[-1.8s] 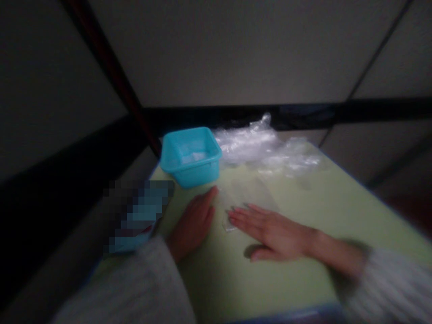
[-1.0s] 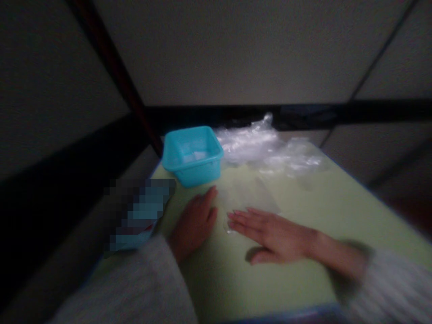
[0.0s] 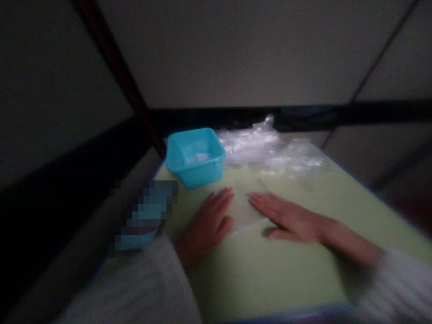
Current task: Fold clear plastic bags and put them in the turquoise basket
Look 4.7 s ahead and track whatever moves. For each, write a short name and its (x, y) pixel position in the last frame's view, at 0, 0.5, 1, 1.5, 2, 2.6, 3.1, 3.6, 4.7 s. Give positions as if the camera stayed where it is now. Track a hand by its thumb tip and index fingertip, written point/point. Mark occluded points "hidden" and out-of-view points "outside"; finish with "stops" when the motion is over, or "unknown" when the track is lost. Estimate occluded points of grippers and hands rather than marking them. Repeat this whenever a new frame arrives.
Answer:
left hand: (229, 218)/(235, 195) (245, 259)/(256, 225) (245, 259)/(255, 224) (246, 268)/(257, 225) (246, 261)/(254, 224) (243, 252)/(250, 217) (246, 258)/(251, 219) (243, 258)/(249, 216) (246, 272)/(254, 221)
right hand: (269, 240)/(252, 201) (270, 247)/(253, 208) (283, 239)/(267, 204) (278, 265)/(254, 220) (284, 228)/(269, 221) (282, 227)/(269, 211) (281, 250)/(260, 213) (283, 249)/(264, 210) (278, 266)/(254, 221)

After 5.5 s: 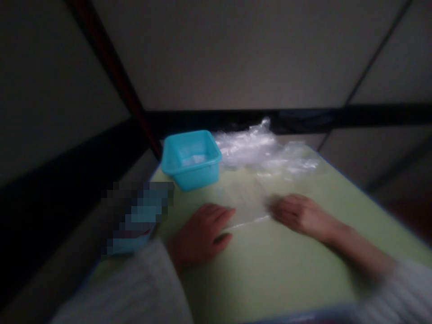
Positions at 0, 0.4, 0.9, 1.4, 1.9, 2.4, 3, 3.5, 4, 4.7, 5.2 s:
clear plastic bag: (244, 203) (246, 200) (250, 205) (252, 213) (249, 212) (251, 205) (256, 235) (249, 244) (253, 228) stops
left hand: (229, 234)/(237, 213) (228, 227)/(233, 216) (225, 209)/(223, 218) (225, 207)/(221, 215) (220, 205)/(221, 210) (222, 203)/(222, 208) (224, 206)/(220, 216) (225, 210)/(218, 220) (225, 230)/(220, 199) (224, 218)/(227, 198) (224, 219)/(229, 201)
right hand: (277, 218)/(274, 217) (277, 203)/(271, 205) (279, 196)/(278, 200) (278, 196)/(281, 202) (273, 204)/(277, 210) (283, 195)/(282, 201) (279, 196)/(286, 207) (265, 213)/(268, 207) (275, 207)/(286, 206) (272, 242)/(256, 200) (272, 242)/(259, 200)

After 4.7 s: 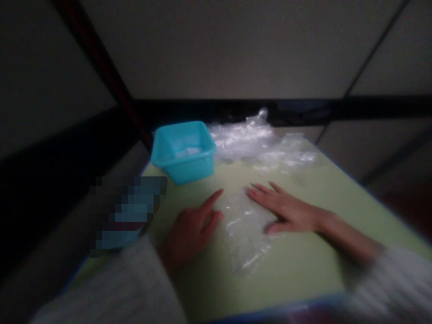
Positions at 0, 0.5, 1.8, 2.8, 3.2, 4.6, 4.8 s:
clear plastic bag: (250, 227) (247, 225) (246, 220) (244, 217) (244, 214) (243, 213) (241, 208)
left hand: (218, 214)/(222, 193) (218, 214)/(223, 196) (214, 206)/(219, 199) (211, 201)/(217, 195) (212, 201)/(218, 198) (210, 200)/(216, 197) (208, 199)/(214, 196)
right hand: (268, 236)/(251, 194) (267, 236)/(254, 195) (270, 223)/(256, 195) (279, 246)/(284, 246) (279, 241)/(287, 247) (277, 220)/(267, 219) (275, 214)/(269, 214)

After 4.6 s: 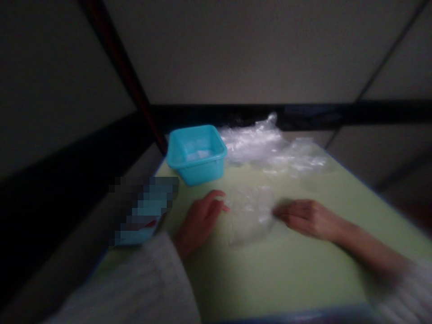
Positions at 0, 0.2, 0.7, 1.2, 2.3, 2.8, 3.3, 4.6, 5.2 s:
clear plastic bag: (253, 215) (251, 210) (252, 210) (252, 213) (250, 198) stops
left hand: (221, 201)/(226, 198) (219, 199)/(224, 197) (220, 205)/(225, 200) (221, 206)/(225, 206) (218, 201)/(223, 194) (221, 203)/(224, 195) (223, 205)/(222, 194) (225, 206)/(224, 210) (227, 209)/(227, 212)
right hand: (288, 223)/(277, 222) (286, 217)/(279, 217) (286, 217)/(280, 217) (284, 222)/(277, 218) (277, 198)/(274, 192) (279, 200)/(274, 195) (278, 201)/(270, 193) (263, 212)/(260, 186) (263, 213)/(260, 186)

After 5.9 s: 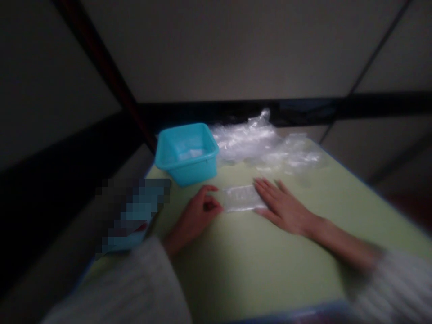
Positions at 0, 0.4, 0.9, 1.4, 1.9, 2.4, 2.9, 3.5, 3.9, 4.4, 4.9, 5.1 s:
clear plastic bag: (246, 198) (246, 198) (247, 198) (247, 199) (247, 199) (246, 198) (243, 206) (244, 214) (243, 214) (242, 213) (245, 215) (246, 214)
left hand: (221, 209)/(219, 194) (219, 208)/(215, 187) (300, 224)/(273, 187) (275, 217)/(255, 189) (251, 213)/(240, 188) (239, 216)/(233, 188) (214, 196)/(217, 181) (247, 237)/(242, 202) (248, 238)/(243, 203) (249, 237)/(242, 203) (241, 241)/(241, 230) (244, 250)/(241, 234)
right hand: (257, 213)/(253, 184) (256, 214)/(254, 185) (262, 216)/(254, 188) (260, 219)/(256, 187) (257, 213)/(254, 185) (261, 204)/(256, 184) (272, 203)/(268, 205) (271, 228)/(276, 233) (275, 233)/(268, 236) (266, 230)/(255, 227) (266, 228)/(261, 229) (267, 227)/(258, 224)

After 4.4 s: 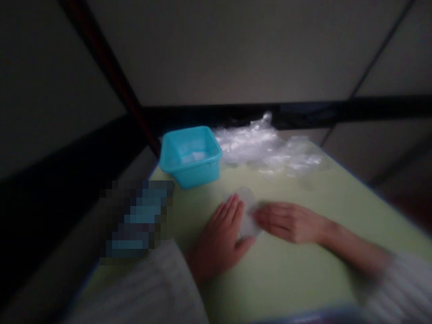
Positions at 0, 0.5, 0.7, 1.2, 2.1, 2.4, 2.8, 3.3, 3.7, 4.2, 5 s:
clear plastic bag: (246, 215) (249, 218) (250, 217) (249, 215) (249, 207) stops
left hand: (252, 240)/(246, 206) (245, 244)/(245, 232) (248, 253)/(245, 236) (244, 232)/(244, 236) (238, 215)/(237, 225) (237, 211)/(237, 208) (238, 210)/(236, 200) (230, 209)/(233, 200) (252, 237)/(251, 207) (251, 239)/(252, 208) (239, 232)/(244, 203)
right hand: (270, 232)/(259, 230) (269, 231)/(264, 232) (271, 229)/(262, 227) (269, 234)/(258, 224) (261, 206)/(257, 192) (267, 195)/(265, 185) (253, 240)/(244, 204) (254, 238)/(246, 200) (253, 242)/(245, 202) (253, 244)/(245, 202) (262, 213)/(261, 214)

